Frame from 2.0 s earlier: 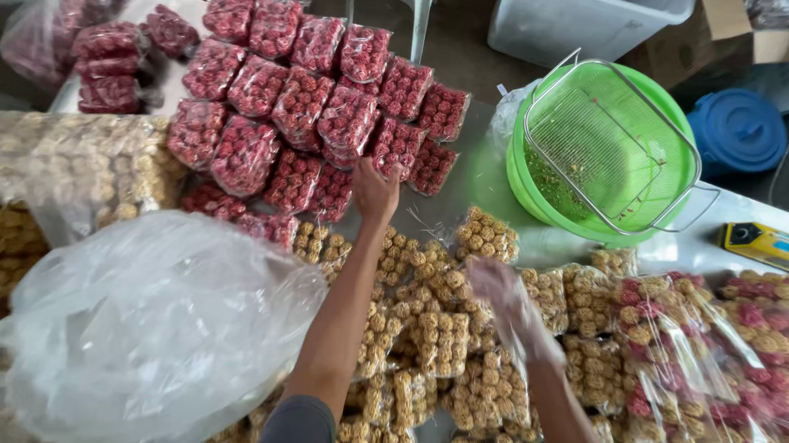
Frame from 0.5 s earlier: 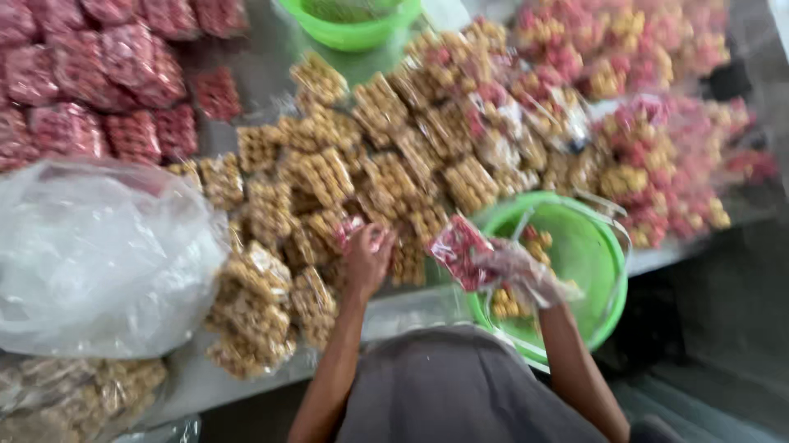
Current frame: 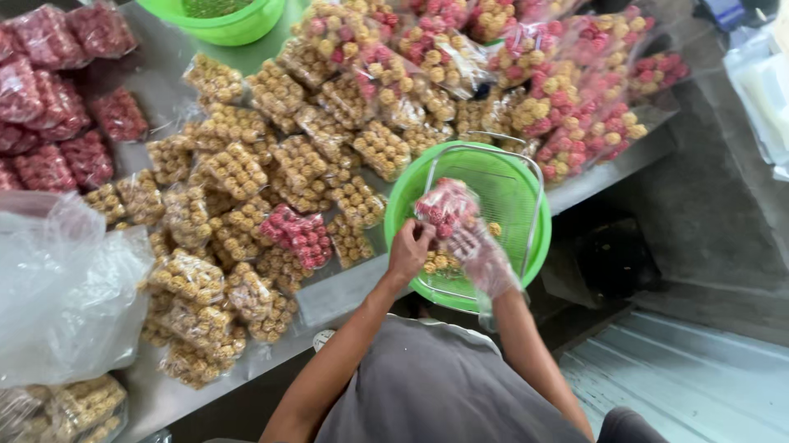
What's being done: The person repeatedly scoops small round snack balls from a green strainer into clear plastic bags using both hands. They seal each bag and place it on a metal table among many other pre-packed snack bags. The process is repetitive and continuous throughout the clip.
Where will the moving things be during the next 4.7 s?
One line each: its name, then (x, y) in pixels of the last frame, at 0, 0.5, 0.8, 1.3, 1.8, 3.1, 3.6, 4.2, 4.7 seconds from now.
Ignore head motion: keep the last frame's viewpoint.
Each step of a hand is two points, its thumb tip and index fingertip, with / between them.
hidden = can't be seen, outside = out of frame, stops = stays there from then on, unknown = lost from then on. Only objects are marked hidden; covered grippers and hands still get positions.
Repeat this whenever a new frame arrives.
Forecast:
pack of red snack balls: (446, 207) (467, 231) (474, 233) (461, 255) (111, 224) hidden hidden hidden hidden
left hand: (433, 228)/(433, 233) (457, 255)/(457, 265) (458, 269)/(456, 280) (453, 277)/(452, 285) (106, 272)/(131, 273) (339, 387)/(372, 358) (285, 317)/(265, 334) (317, 300)/(287, 299) (276, 293)/(274, 288)
right hand: (473, 222)/(460, 224) (463, 237)/(454, 241) (451, 242)/(444, 252) (472, 227)/(464, 230) (474, 225)/(467, 228) (412, 222)/(411, 225) (429, 239)/(428, 241) (395, 261)/(397, 263) (403, 256)/(403, 243)

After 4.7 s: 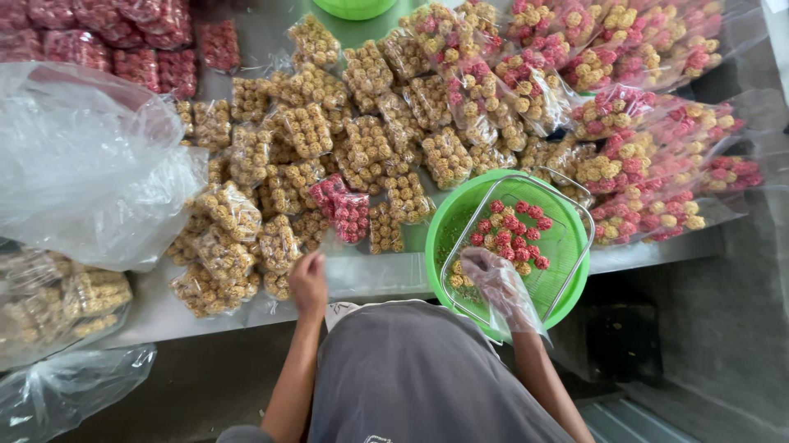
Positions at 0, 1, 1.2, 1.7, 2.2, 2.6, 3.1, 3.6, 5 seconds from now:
clear plastic bag: (323, 246) (506, 280) (504, 280) (507, 252) (522, 252) (521, 240) (502, 261) (494, 265) (489, 260)
left hand: (322, 257)/(319, 253) (499, 254)/(511, 237) (498, 259)/(507, 255) (503, 256)/(511, 244) (488, 243)/(506, 207) (513, 279)/(549, 240) (504, 301)/(542, 271) (459, 275)/(487, 233) (471, 268)/(482, 219)
right hand: (461, 264)/(462, 252) (539, 263)/(530, 242) (523, 258)/(525, 243) (522, 252)/(527, 242) (549, 252)/(563, 251) (517, 278)/(518, 263) (493, 278)/(494, 264) (492, 258)/(506, 221) (466, 300)/(470, 269)

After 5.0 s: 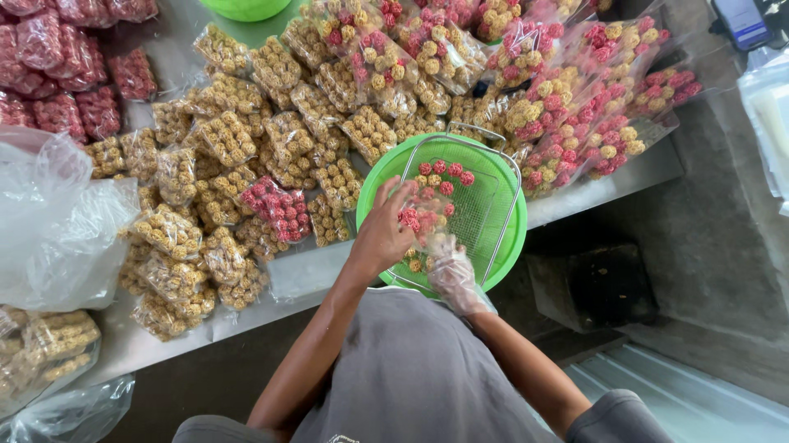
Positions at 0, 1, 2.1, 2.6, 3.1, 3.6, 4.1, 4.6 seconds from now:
clear plastic bag: (423, 218) (427, 206) (415, 221) (409, 219) (407, 220) (405, 222) (425, 211) (438, 204)
left hand: (407, 230)/(407, 178) (421, 224)/(414, 184) (409, 242)/(402, 185) (389, 236)/(387, 188) (397, 239)/(391, 188) (388, 238)/(387, 187) (417, 236)/(427, 177) (413, 214)/(420, 167)
right hand: (431, 265)/(428, 234) (445, 162)/(449, 154) (422, 245)/(408, 203) (425, 278)/(431, 234) (436, 244)/(438, 230) (442, 201)/(444, 193) (411, 242)/(410, 216) (409, 232)/(401, 219)

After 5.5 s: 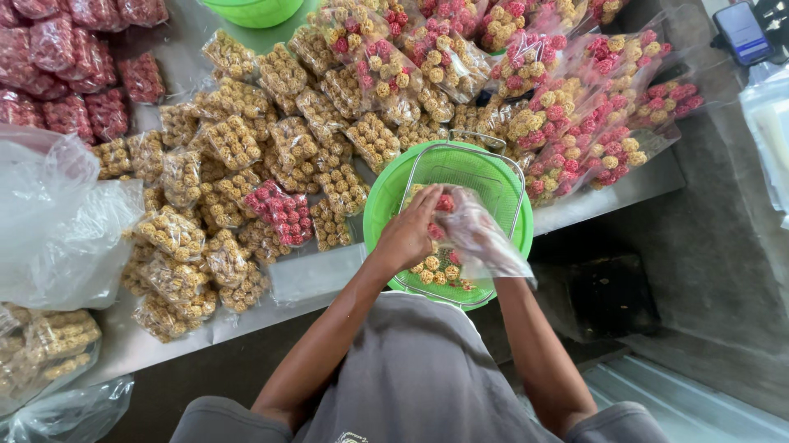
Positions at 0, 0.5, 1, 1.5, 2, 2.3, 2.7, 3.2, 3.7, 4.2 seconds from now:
clear plastic bag: (441, 215) (440, 215) (445, 210) (455, 200) (424, 186) (446, 190) (450, 204) (450, 206) (446, 202) (451, 205)
left hand: (426, 237)/(436, 185) (407, 229)/(421, 187) (423, 222)/(429, 180) (445, 231)/(439, 170) (407, 183)/(409, 124) (422, 200)/(428, 144) (427, 213)/(426, 172) (426, 208)/(428, 166) (422, 210)/(418, 166) (443, 228)/(436, 168)
right hand: (434, 212)/(435, 188) (457, 251)/(463, 232) (432, 259)/(435, 254) (458, 192)/(480, 170) (423, 195)/(431, 164) (408, 254)/(410, 228) (409, 281)/(424, 254) (412, 275)/(415, 252) (437, 258)/(437, 245) (486, 187)/(483, 165)

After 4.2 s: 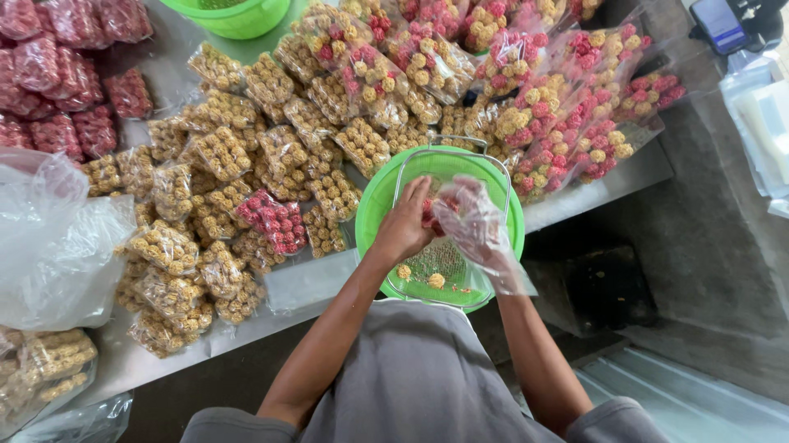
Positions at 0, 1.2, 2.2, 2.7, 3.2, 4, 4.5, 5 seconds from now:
pack of red snack balls: (282, 228) (282, 228) (282, 228) (282, 228) (274, 236) (245, 234) (389, 250) (432, 263)
clear plastic bag: (441, 212) (433, 212) (486, 141) (474, 107) (462, 100) stops
pack of yellow snack balls: (335, 196) (335, 196) (335, 196) (335, 196) (335, 196) (323, 196) (433, 264) (448, 282)
left hand: (434, 234)/(425, 175) (411, 229)/(414, 186) (355, 240)/(356, 232) (323, 258)/(321, 251) (284, 256)/(268, 260) (208, 231)/(208, 223) (412, 222)/(402, 222) (436, 228)/(436, 241)
right hand: (474, 193)/(471, 171) (442, 218)/(444, 196) (502, 119)/(499, 123) (480, 85)/(483, 90) (368, 175)/(363, 168) (326, 201)/(331, 193) (436, 251)/(437, 238) (454, 266)/(465, 255)

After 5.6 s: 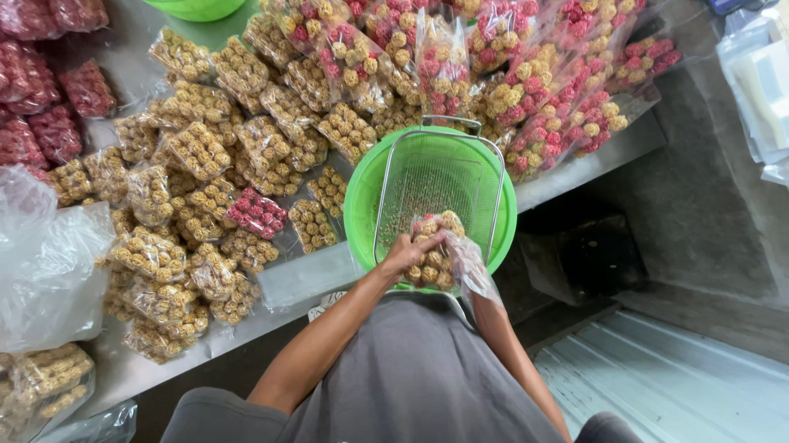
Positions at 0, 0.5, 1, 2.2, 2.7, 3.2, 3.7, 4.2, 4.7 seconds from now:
pack of red snack balls: (425, 240) (429, 262) (432, 250) (443, 226) (441, 210) (454, 207) (454, 205) (382, 182) (232, 164)
pack of yellow snack balls: (435, 250) (439, 230) (438, 211) (445, 210) (447, 197) (453, 201) (458, 195) (398, 162) (257, 140)
left hand: (441, 235)/(429, 246) (436, 228)/(425, 250) (435, 228)/(434, 252) (434, 234)/(435, 223) (446, 230)/(439, 184) (452, 214)/(451, 213) (453, 218)/(455, 198) (395, 198)/(395, 191) (235, 193)/(225, 179)
right hand: (444, 227)/(435, 229) (441, 233)/(431, 255) (448, 228)/(444, 244) (468, 227)/(478, 216) (467, 210)/(469, 189) (483, 213)/(463, 197) (474, 215)/(468, 191) (453, 198)/(460, 170) (384, 221)/(388, 199)

